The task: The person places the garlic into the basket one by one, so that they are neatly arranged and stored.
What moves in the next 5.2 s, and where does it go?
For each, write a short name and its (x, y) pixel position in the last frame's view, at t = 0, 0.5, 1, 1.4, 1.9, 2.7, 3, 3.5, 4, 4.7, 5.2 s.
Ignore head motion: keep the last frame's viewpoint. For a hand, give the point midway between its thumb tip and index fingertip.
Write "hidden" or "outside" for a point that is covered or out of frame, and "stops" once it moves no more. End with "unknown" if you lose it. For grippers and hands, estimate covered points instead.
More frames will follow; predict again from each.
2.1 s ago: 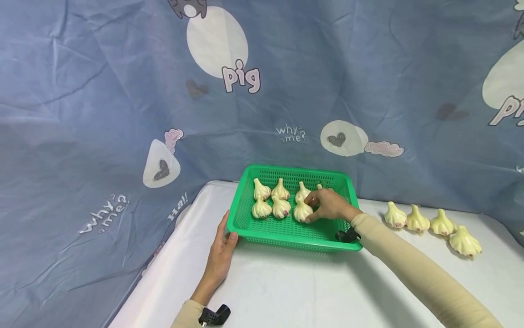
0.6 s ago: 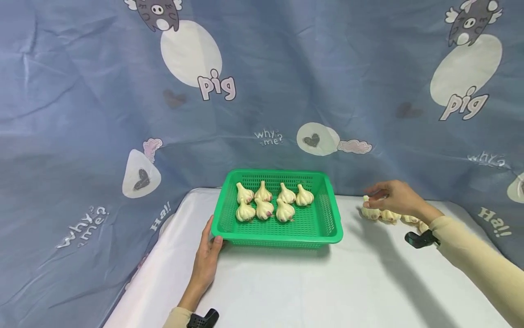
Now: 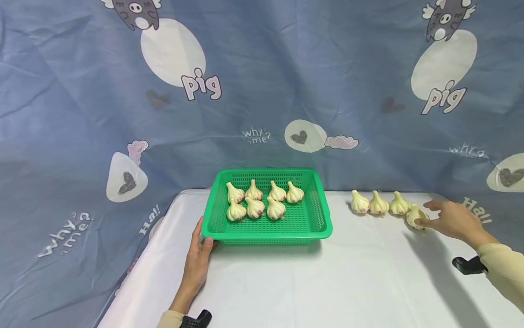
white garlic bulb: (417, 219) (417, 218) (415, 219) (415, 219) (417, 219) (391, 198) (369, 189) (340, 187) (309, 190) (295, 199) (294, 203)
right hand: (415, 214) (415, 218) (411, 219) (411, 220) (413, 219) (382, 200) (363, 192) (335, 191) (306, 193) (292, 201) (291, 205)

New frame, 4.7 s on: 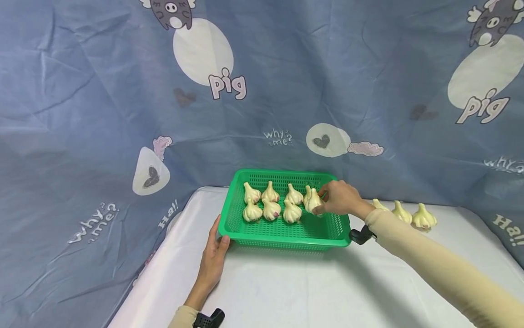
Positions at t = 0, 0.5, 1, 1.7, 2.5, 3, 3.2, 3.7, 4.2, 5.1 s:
white garlic bulb: (314, 203) (313, 207) (313, 210) (314, 211) (314, 213) stops
right hand: (310, 205) (308, 209) (309, 212) (309, 212) (309, 213) (308, 214) (309, 214) (332, 198) (378, 201) (375, 216)

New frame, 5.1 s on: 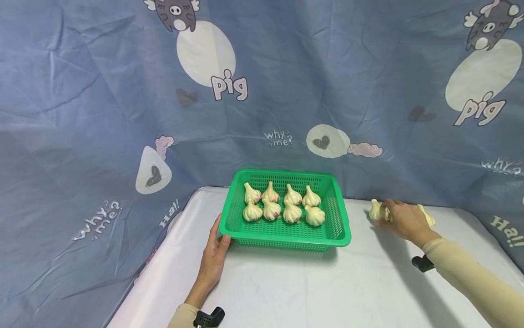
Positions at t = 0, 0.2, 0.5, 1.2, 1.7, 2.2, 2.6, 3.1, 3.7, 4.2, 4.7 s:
white garlic bulb: (377, 212) (377, 212) (377, 212) (377, 213) (376, 213) (379, 206) (370, 195) (357, 193) (329, 191) (302, 201) (283, 211)
right hand: (374, 217) (374, 216) (374, 216) (374, 215) (373, 215) (373, 208) (365, 198) (353, 195) (327, 193) (298, 201) (280, 211)

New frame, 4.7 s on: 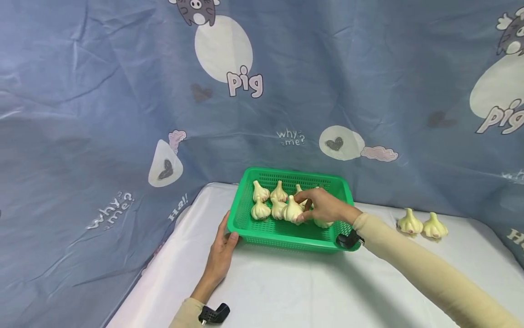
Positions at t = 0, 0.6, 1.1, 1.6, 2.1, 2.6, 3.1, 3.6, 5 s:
white garlic bulb: (292, 211) (276, 219) (269, 226) stops
right hand: (289, 211) (272, 219) (265, 225) (261, 228) (261, 230) (263, 231) (278, 213) (337, 195) (398, 214)

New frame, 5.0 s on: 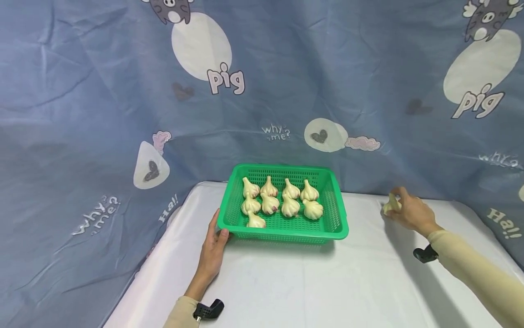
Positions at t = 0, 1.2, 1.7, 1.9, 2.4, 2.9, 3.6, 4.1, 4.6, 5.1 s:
white garlic bulb: (392, 206) (391, 208) (390, 205) (390, 200) (381, 190) (357, 187) (314, 198) (292, 214) (282, 219) (278, 220)
right hand: (384, 202) (385, 206) (384, 203) (384, 198) (376, 188) (352, 187) (311, 197) (288, 213) (276, 219) (271, 221)

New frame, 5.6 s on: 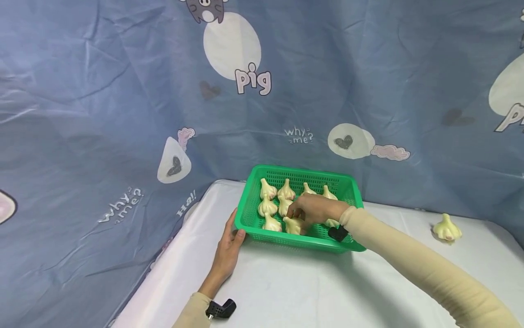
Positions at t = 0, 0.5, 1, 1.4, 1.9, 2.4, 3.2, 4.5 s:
right hand: (287, 226) (286, 228) (286, 228) (286, 229) (301, 214) (362, 197) (455, 216) (444, 229)

